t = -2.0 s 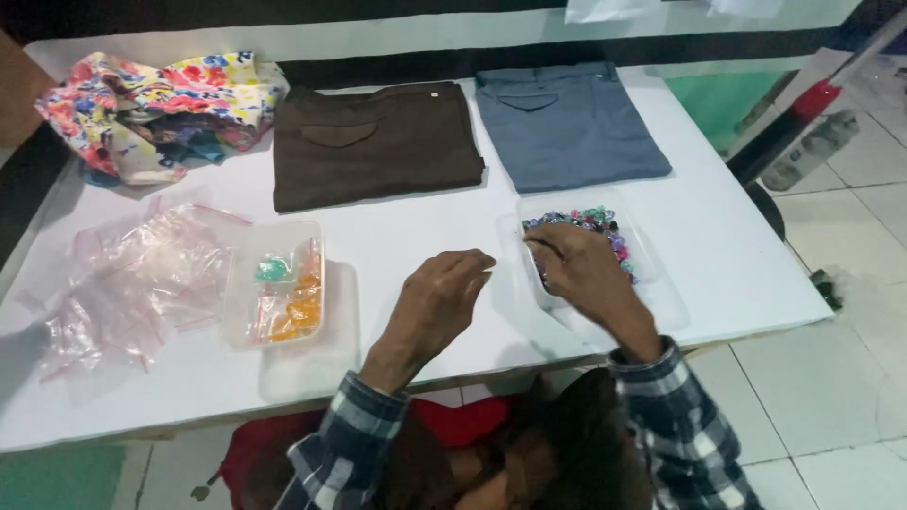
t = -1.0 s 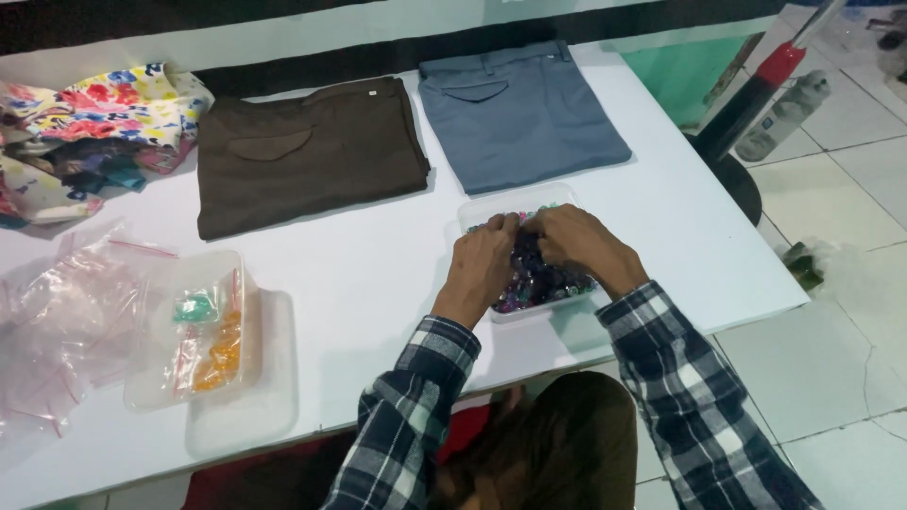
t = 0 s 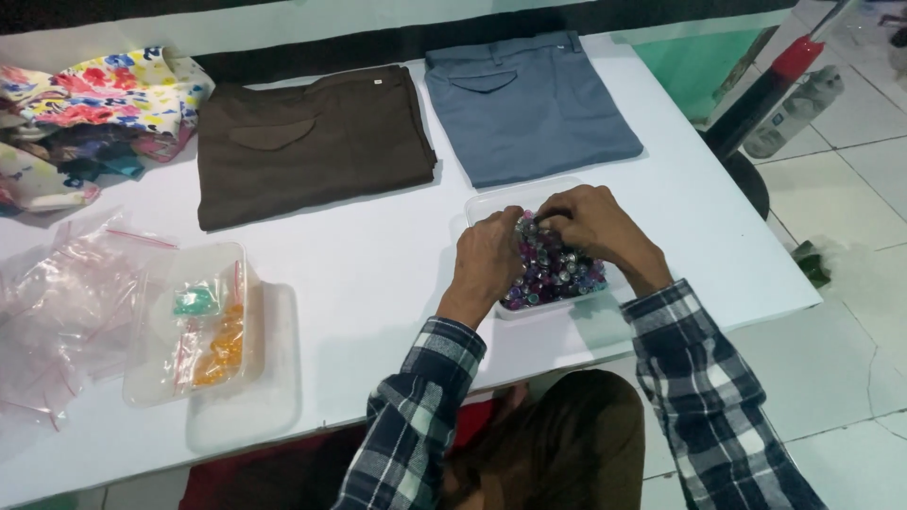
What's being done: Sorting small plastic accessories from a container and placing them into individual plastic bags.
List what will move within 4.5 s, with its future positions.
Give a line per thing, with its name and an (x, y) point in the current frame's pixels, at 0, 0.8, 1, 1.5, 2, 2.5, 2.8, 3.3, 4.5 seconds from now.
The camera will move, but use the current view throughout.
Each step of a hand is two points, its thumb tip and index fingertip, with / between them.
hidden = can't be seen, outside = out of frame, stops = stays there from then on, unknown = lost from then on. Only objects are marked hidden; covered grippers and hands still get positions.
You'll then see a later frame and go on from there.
left hand: (511, 247)/(519, 216) (507, 249)/(525, 228) (507, 251)/(524, 225) (506, 256)/(518, 221) (521, 243)/(529, 212) (529, 239)/(537, 227) (526, 239)/(532, 229) (527, 230)/(535, 216) (530, 217)/(533, 202)
right hand: (545, 222)/(536, 217) (560, 220)/(556, 220) (547, 215)/(553, 220) (536, 229)/(528, 224) (540, 227)/(526, 219) (539, 232)/(531, 225) (541, 229)/(535, 220) (548, 226)/(538, 219) (551, 204)/(534, 210)

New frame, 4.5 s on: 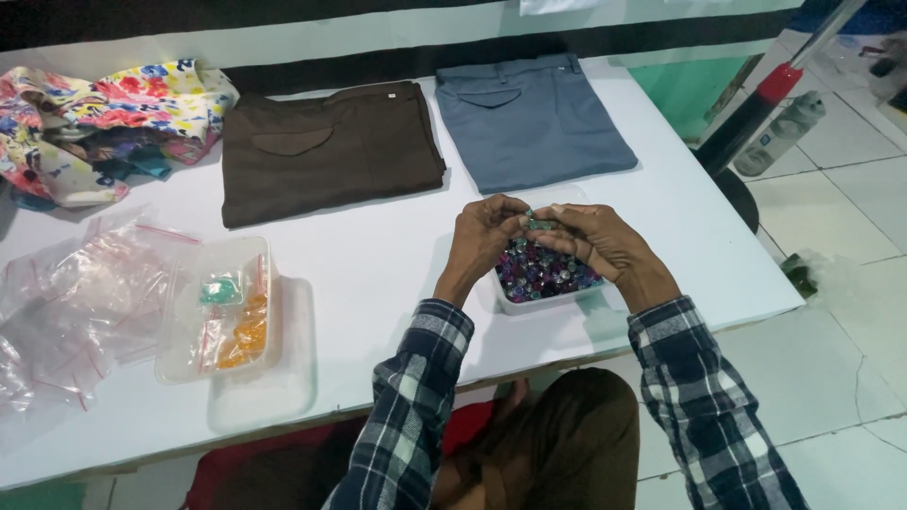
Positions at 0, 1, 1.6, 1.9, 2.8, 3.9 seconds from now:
bunch of teal plastic beads: (537, 224) (397, 266) (388, 274) (384, 274) (387, 276) (393, 277)
left hand: (529, 219)/(532, 205) (393, 275)/(393, 260) (382, 280)/(383, 266) (381, 283)/(378, 262) (379, 287)/(377, 267) (498, 260)/(504, 244)
right hand: (549, 206)/(533, 212) (400, 274)/(395, 259) (390, 282)/(383, 250) (397, 283)/(382, 249) (405, 285)/(386, 255) (541, 224)/(535, 217)

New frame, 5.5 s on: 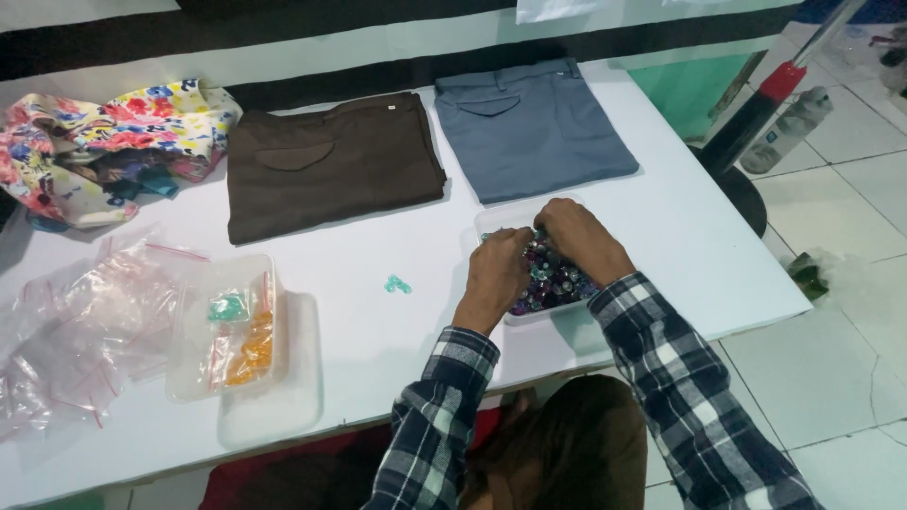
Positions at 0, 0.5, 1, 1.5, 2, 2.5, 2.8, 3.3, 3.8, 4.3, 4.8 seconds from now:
left hand: (518, 260)/(530, 241) (524, 255)/(527, 233) (525, 246)/(532, 233) (526, 243)/(533, 234) (520, 243)/(527, 234) (523, 244)/(529, 232) (539, 258)/(551, 248) (542, 272)/(546, 270) (543, 255)/(556, 239) (542, 248)/(551, 228) (504, 293)/(503, 274)
right hand: (552, 236)/(543, 230) (540, 233)/(531, 231) (547, 234)/(534, 234) (543, 233)/(535, 233) (557, 254)/(542, 251) (570, 254)/(554, 239) (575, 255)/(564, 244) (567, 254)/(560, 250) (567, 244)/(559, 225) (562, 245)/(555, 226) (521, 286)/(509, 272)

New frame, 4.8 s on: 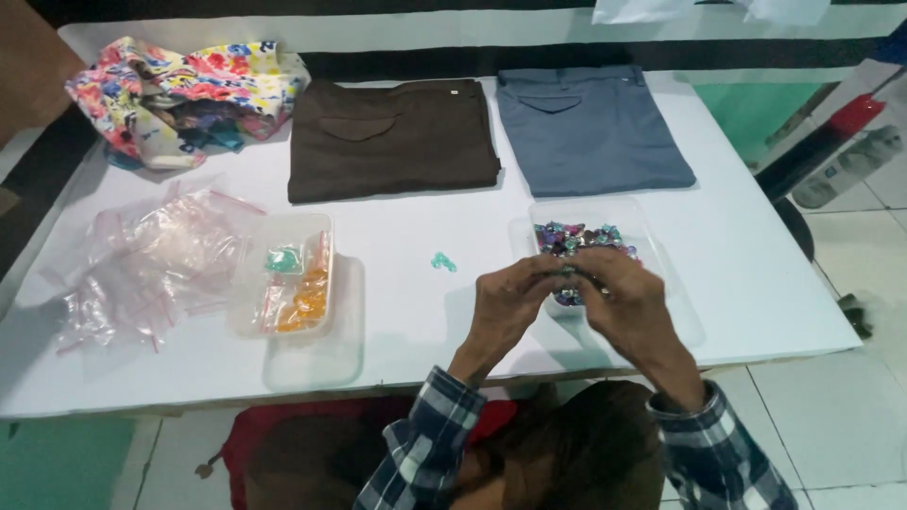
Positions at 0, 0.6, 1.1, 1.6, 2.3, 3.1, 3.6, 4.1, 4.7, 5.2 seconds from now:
left hand: (559, 281)/(563, 263) (437, 287)/(438, 281) (434, 291)/(422, 261) (428, 277)/(422, 255) (425, 280)/(419, 253) (424, 285)/(417, 259) (417, 310)/(414, 293) (371, 335)/(360, 314) (153, 300)/(142, 266) (191, 287)/(166, 257)
right hand: (575, 278)/(566, 262) (450, 285)/(445, 276) (448, 291)/(454, 257) (447, 278)/(448, 250) (448, 278)/(446, 250) (447, 282)/(450, 253) (444, 281)/(443, 264) (383, 291)/(377, 276) (196, 291)/(184, 273) (204, 278)/(215, 278)

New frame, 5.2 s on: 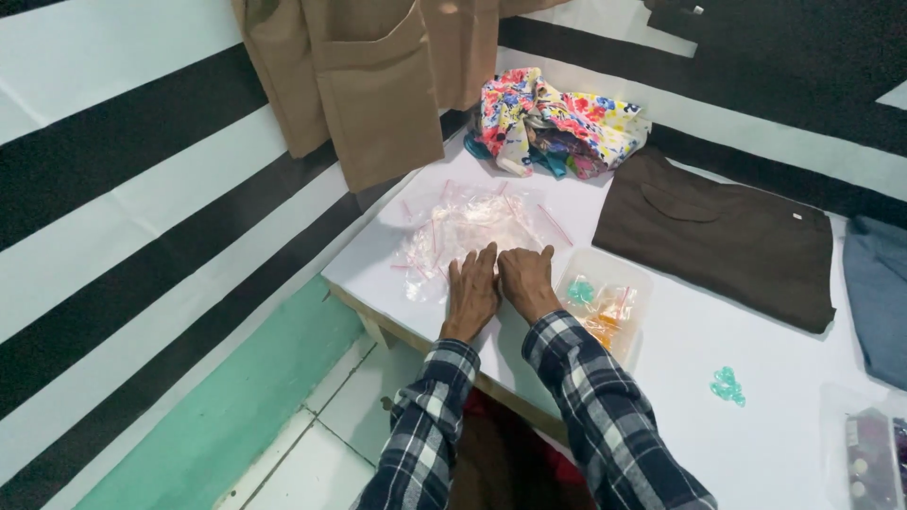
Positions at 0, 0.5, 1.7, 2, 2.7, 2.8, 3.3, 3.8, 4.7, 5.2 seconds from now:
small clear zip bag with red seal: hidden hidden (504, 241) (505, 237) (636, 275) (689, 301) (832, 412) (813, 444) (804, 439) (797, 454)
left hand: (497, 274)/(495, 243) (493, 246)/(491, 223) (511, 243)/(509, 249) (521, 236)/(514, 227) (616, 277)/(619, 270) (669, 306)/(668, 298) (857, 435)/(841, 428) (827, 457)/(824, 448) (806, 455)/(827, 417) (780, 459)/(784, 454)
right hand: (507, 272)/(514, 275) (519, 230)/(506, 221) (522, 267)/(507, 234) (525, 235)/(515, 232) (659, 260)/(658, 249) (709, 279)/(707, 272) (819, 442)/(832, 416) (827, 458)/(828, 435) (807, 470)/(806, 455) (815, 477)/(817, 451)

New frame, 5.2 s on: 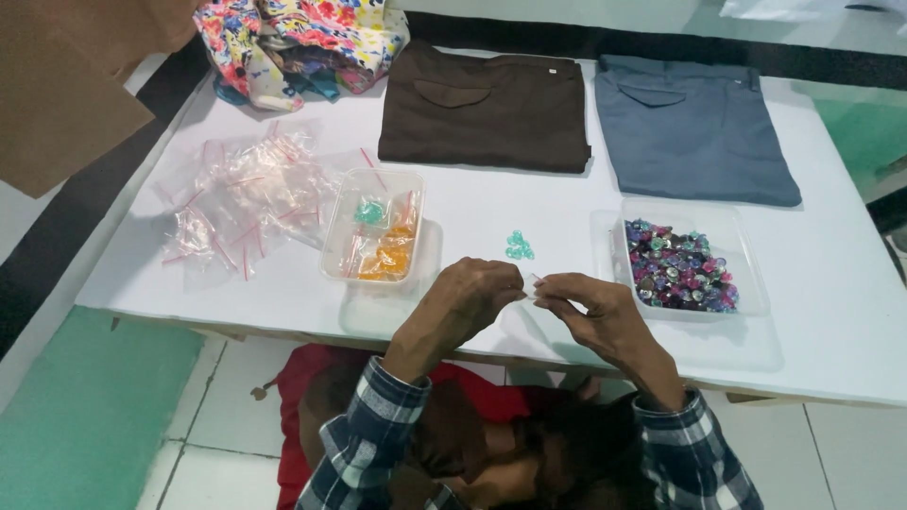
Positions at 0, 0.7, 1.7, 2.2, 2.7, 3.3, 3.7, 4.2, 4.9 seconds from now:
bunch of teal plastic beads: (519, 246) (519, 246) (519, 246) (519, 246) (519, 246) (504, 249) stops
small clear zip bag with red seal: (530, 288) (490, 269) (496, 267) (485, 263) (498, 260) (493, 264) (485, 262) stops
left hand: (522, 297)/(525, 291) (484, 277)/(489, 271) (486, 268)/(491, 266) (474, 263)/(484, 256) (490, 261)/(494, 259) (490, 259)/(492, 254) (476, 258)/(482, 252) (477, 260)/(484, 253) (472, 257)/(476, 253)
right hand: (544, 301)/(537, 280) (528, 258)/(527, 244) (539, 251)/(532, 236) (530, 250)/(518, 243) (540, 259)/(535, 249) (508, 251)/(502, 234) (529, 244)/(519, 230) (531, 259)/(520, 244) (516, 241)/(514, 229)

